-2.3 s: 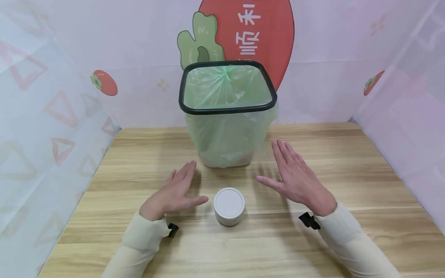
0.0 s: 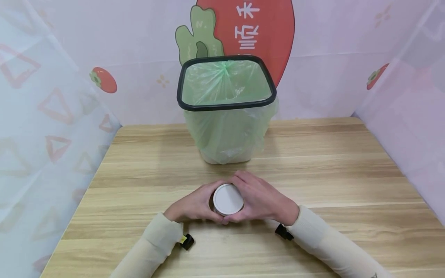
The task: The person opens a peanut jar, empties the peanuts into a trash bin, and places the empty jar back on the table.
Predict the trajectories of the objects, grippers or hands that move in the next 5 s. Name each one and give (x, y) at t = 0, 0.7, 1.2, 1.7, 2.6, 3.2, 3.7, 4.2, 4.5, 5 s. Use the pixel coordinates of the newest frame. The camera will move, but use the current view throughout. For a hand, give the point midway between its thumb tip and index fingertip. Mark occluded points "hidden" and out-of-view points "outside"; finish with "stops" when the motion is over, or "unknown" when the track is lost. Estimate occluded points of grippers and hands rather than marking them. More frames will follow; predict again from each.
clear peanut jar: (227, 210) (225, 199) (224, 187) (226, 189) (230, 183) (229, 183) stops
white round jar lid: (228, 199) (227, 190) (225, 177) (228, 180) (234, 175) (232, 173) (230, 172) stops
left hand: (229, 204) (228, 196) (226, 181) (231, 185) (237, 180) (234, 180) (234, 178) (231, 176) stops
right hand: (222, 204) (222, 194) (221, 180) (223, 185) (227, 179) (225, 175) (225, 172) (229, 173) (227, 177) (226, 178)

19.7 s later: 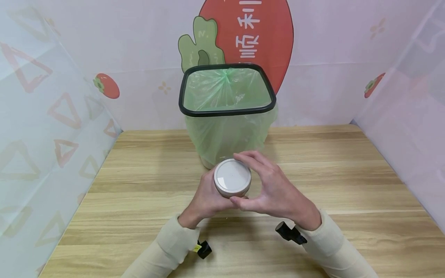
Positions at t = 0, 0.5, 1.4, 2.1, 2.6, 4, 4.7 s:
clear peanut jar: (231, 187) (231, 187) (231, 187) (231, 185) (231, 185) (224, 181) (220, 180)
white round jar lid: (232, 177) (232, 176) (232, 175) (232, 175) (234, 173) (238, 171) (264, 173)
right hand: (229, 178) (227, 182) (227, 180) (228, 179) (230, 176) (234, 174) (259, 176)

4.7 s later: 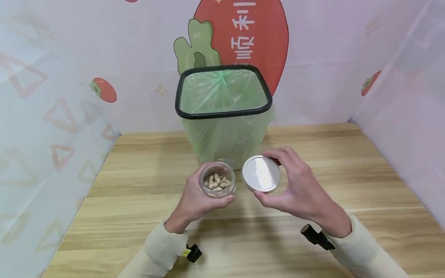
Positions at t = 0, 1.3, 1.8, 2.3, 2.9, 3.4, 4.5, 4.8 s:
clear peanut jar: (218, 181) (207, 186) (206, 187) (203, 187) (204, 180) (205, 179) (178, 167) (171, 155)
white round jar lid: (261, 174) (263, 197) (260, 206) (259, 209) stops
left hand: (227, 183) (217, 188) (215, 188) (211, 188) (213, 182) (214, 182) (188, 167) (181, 157)
right hand: (256, 177) (258, 198) (256, 205) (256, 209) (256, 210) (254, 208) (276, 141) (279, 125)

